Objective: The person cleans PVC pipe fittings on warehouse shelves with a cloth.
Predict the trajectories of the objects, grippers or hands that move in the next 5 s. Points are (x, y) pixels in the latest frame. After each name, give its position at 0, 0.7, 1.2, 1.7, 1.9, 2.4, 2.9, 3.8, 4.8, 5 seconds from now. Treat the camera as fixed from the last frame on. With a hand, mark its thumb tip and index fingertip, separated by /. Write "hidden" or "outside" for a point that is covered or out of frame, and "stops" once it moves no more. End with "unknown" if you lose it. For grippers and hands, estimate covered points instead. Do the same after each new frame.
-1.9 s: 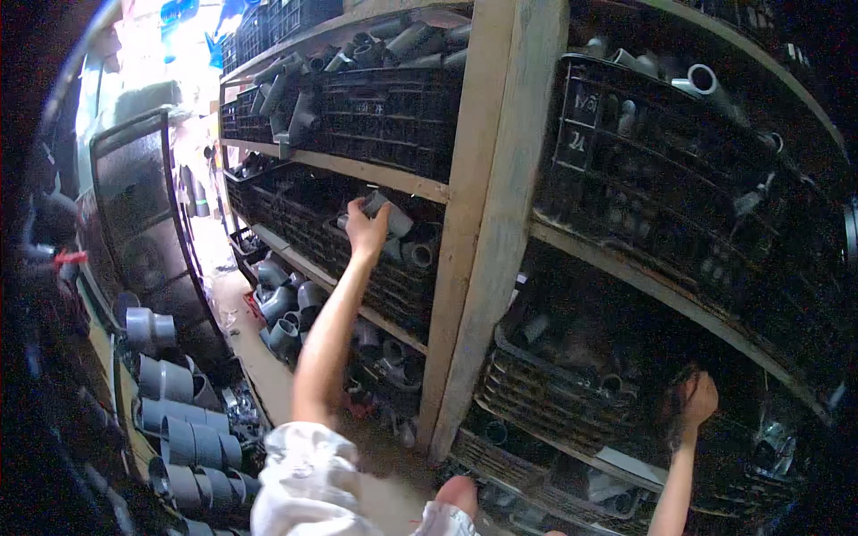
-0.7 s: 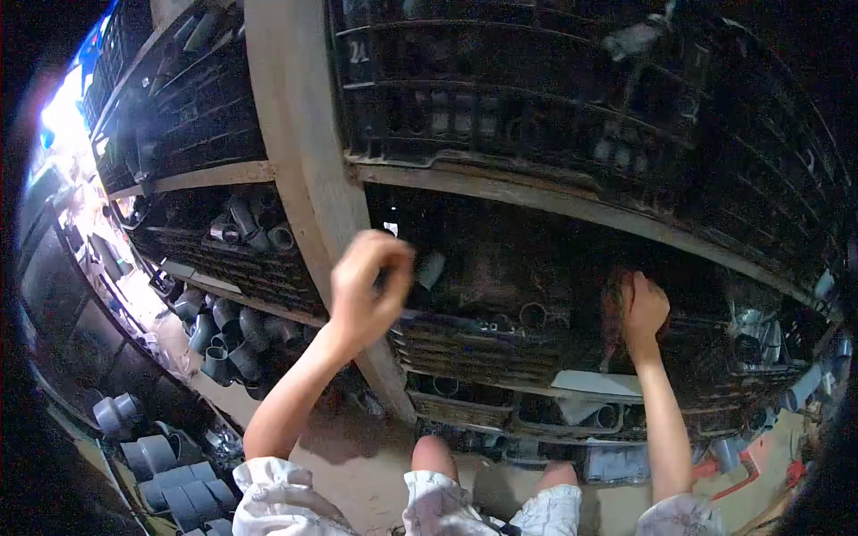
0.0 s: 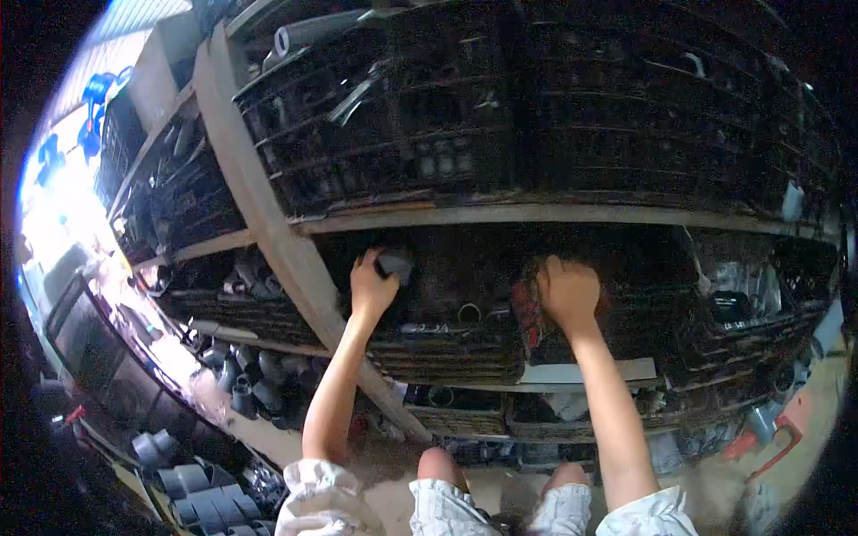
red and green patterned cloth: (528, 306) (533, 345) (539, 395) (575, 420) (574, 400) (574, 407) (526, 436) (544, 411) (542, 392) (539, 407)
gray PVC elbow fitting: (394, 265) (517, 300) (526, 351) (551, 399) (547, 399) (539, 403) (523, 385) (518, 370) (516, 353) (523, 363)
left hand: (394, 275)/(385, 250) (514, 317)/(508, 292) (512, 349)/(509, 322) (537, 392)/(535, 357) (572, 450)/(543, 364) (510, 403)/(536, 389) (498, 394)/(507, 377) (489, 369)/(510, 360) (490, 355)/(497, 335) (501, 367)/(506, 345)
right hand: (543, 271)/(554, 270) (521, 341)/(520, 318) (571, 349)/(548, 317) (601, 364)/(575, 321) (588, 361)/(578, 325) (593, 372)/(591, 347) (532, 432)/(538, 408) (542, 391)/(544, 364) (539, 375)/(537, 345) (543, 385)/(536, 368)

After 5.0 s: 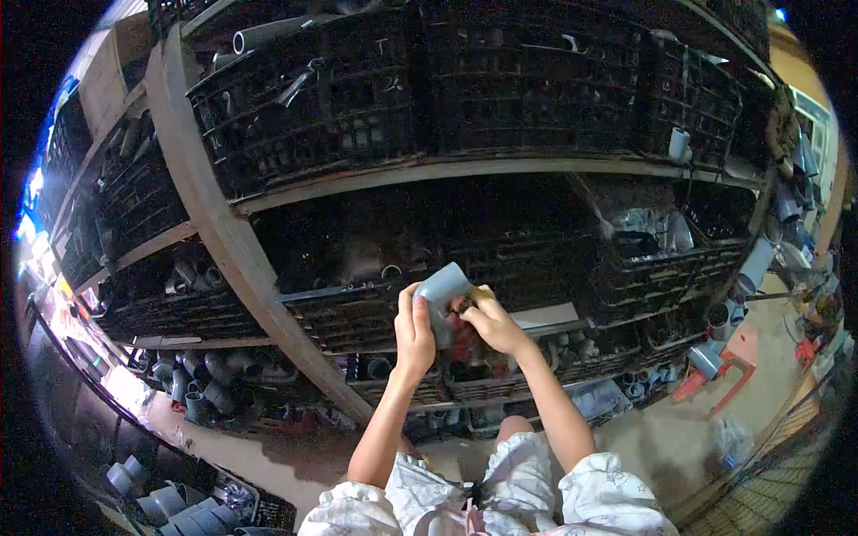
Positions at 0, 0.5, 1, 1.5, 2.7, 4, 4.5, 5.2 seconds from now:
red and green patterned cloth: (463, 335) (483, 358) (487, 359) (510, 345) (491, 319) (469, 306) (470, 319) (480, 319)
gray PVC elbow fitting: (440, 292) (442, 310) (467, 324) (479, 341) (466, 304) (439, 268) (442, 282) (448, 343)
left hand: (420, 296)/(424, 283) (420, 309)/(430, 294) (470, 332)/(460, 304) (485, 354)/(471, 321) (475, 326)/(463, 319) (444, 284)/(455, 280) (438, 296)/(444, 313) (469, 368)/(446, 309)
right hand: (462, 314)/(454, 301) (472, 321)/(461, 306) (483, 334)/(471, 323) (494, 336)/(485, 311) (480, 255)/(463, 282) (478, 264)/(463, 249) (462, 298)/(467, 266) (473, 301)/(465, 249)

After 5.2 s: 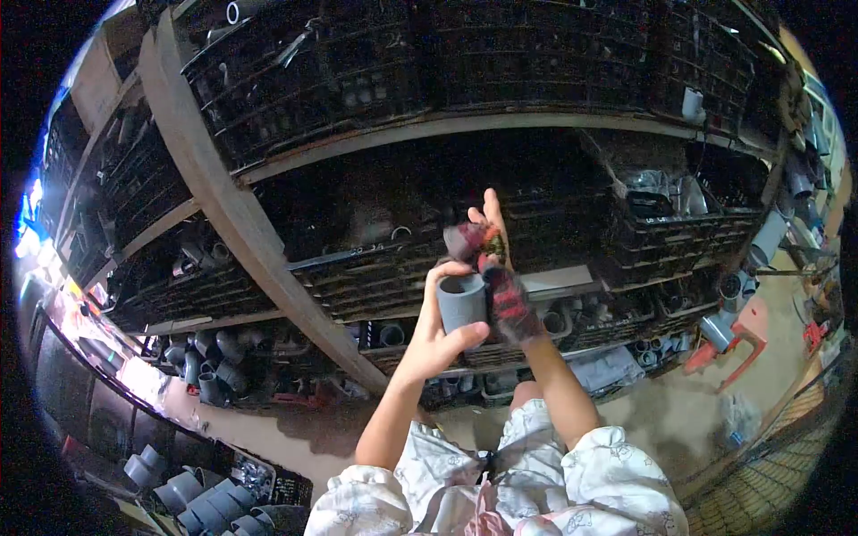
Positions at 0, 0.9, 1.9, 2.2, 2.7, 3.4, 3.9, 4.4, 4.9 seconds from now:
red and green patterned cloth: (496, 275) (541, 367) (601, 392) (607, 395) (592, 397) (586, 391) (515, 268) (449, 219) (529, 233)
gray PVC elbow fitting: (463, 303) (410, 200) (415, 207) stops
gray PVC elbow fitting: hidden hidden hidden hidden hidden (332, 204) (420, 234) (438, 228) (499, 243)
left hand: (485, 327)/(460, 265) (423, 215)/(396, 184) (341, 258)/(332, 257) (334, 263)/(331, 253) (327, 236)/(328, 230) (313, 181)/(311, 178) (391, 195)/(385, 195) (415, 222)/(434, 217) (493, 255)/(461, 217)
right hand: (488, 255)/(478, 202) (559, 353)/(546, 349) (616, 378)/(616, 377) (628, 377)/(621, 375) (615, 382)/(624, 379) (609, 380)/(605, 380) (558, 244)/(535, 233) (465, 201)/(458, 194) (540, 190)/(515, 208)

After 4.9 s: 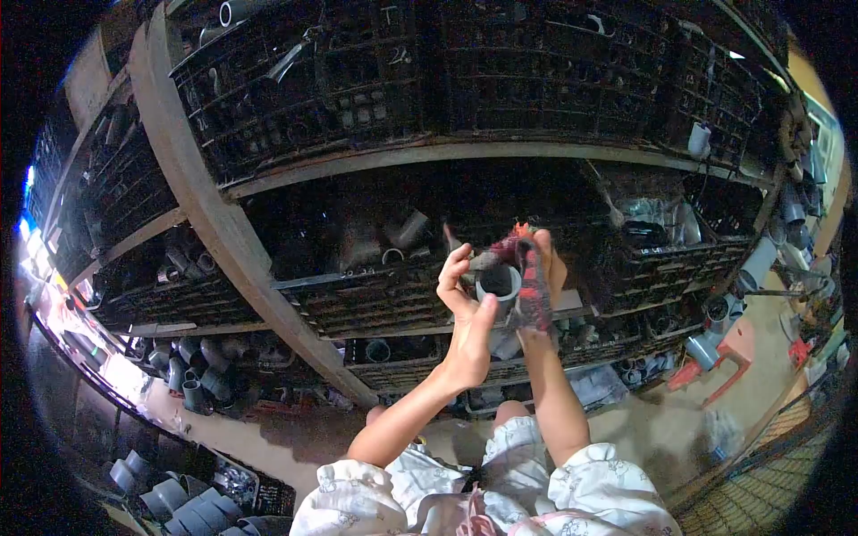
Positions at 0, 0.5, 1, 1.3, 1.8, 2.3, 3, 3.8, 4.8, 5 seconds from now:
red and green patterned cloth: (528, 275) (542, 281) (499, 281) (465, 329) (490, 318) (467, 345) (508, 362) (470, 280) (475, 307) (484, 283)
gray PVC elbow fitting: (497, 287) (506, 315) (451, 298) (443, 300) (456, 324) (466, 312) (455, 336) (440, 282) (451, 283) (473, 299)
left hand: (492, 299)/(460, 257) (522, 331)/(483, 283) (437, 275)/(446, 267) (427, 281)/(438, 272) (455, 301)/(462, 286) (469, 357)/(461, 292) (474, 356)/(449, 305) (436, 274)/(437, 269) (472, 287)/(463, 265) (496, 308)/(487, 283)
right hand: (543, 231)/(515, 248) (562, 236)/(529, 245) (495, 273)/(517, 249) (477, 300)/(475, 284) (489, 311)/(488, 294) (469, 348)/(465, 321) (469, 295)/(463, 315) (482, 262)/(473, 253) (494, 291)/(484, 259) (510, 274)/(478, 264)

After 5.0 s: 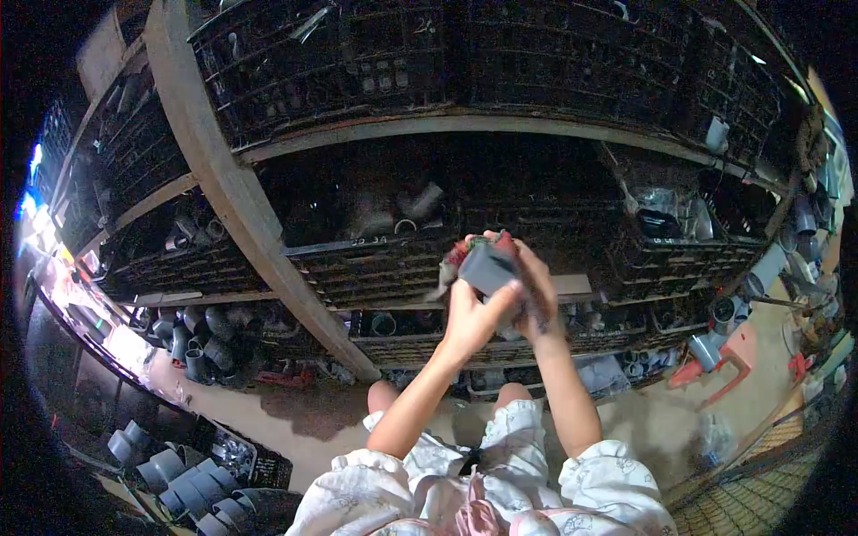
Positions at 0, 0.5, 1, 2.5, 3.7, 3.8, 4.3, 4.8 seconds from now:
red and green patterned cloth: (499, 255) (522, 291) (485, 322) (517, 312) (558, 306) (556, 306) (540, 310) (537, 318)
gray PVC elbow fitting: (487, 271) (466, 287) (458, 275) (474, 289) (515, 291) (520, 289) (512, 303) (477, 300)
left hand: (510, 280)/(502, 255) (463, 279)/(484, 255) (461, 283)/(492, 260) (485, 291)/(479, 261) (489, 339)/(500, 297) (483, 341)/(499, 309) (469, 326)/(496, 299) (437, 314)/(477, 287)
right hand: (526, 247)/(494, 236) (557, 268)/(541, 256) (467, 362)/(484, 332) (482, 327)/(499, 291) (571, 304)/(554, 280) (549, 310)/(542, 289) (519, 306)/(542, 285) (518, 317)/(511, 293)

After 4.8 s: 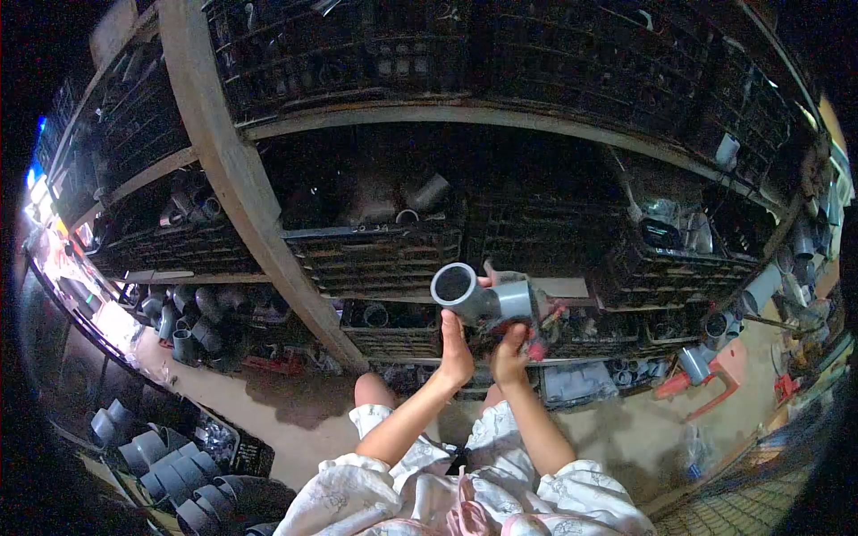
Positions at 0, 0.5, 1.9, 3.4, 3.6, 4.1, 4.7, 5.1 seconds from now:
red and green patterned cloth: (539, 319) (568, 292) (559, 266) (541, 287) (545, 292) (556, 270) (539, 278) (536, 276)
gray PVC elbow fitting: (480, 296) (513, 299) (507, 274) (492, 263) (504, 265) (506, 291) (487, 290) (480, 267)
left hand: (439, 308)/(480, 283) (506, 319)/(486, 288) (494, 282)/(482, 263) (469, 242)/(478, 245) (497, 264)/(481, 245) (474, 258)/(484, 248) (459, 250)/(482, 248) (472, 265)/(457, 246)
right hand: (521, 316)/(514, 291) (561, 298)/(544, 277) (563, 257)/(524, 233) (561, 271)/(529, 245) (573, 266)/(540, 244) (585, 243)/(551, 233) (551, 246)/(516, 223) (557, 263)/(518, 240)

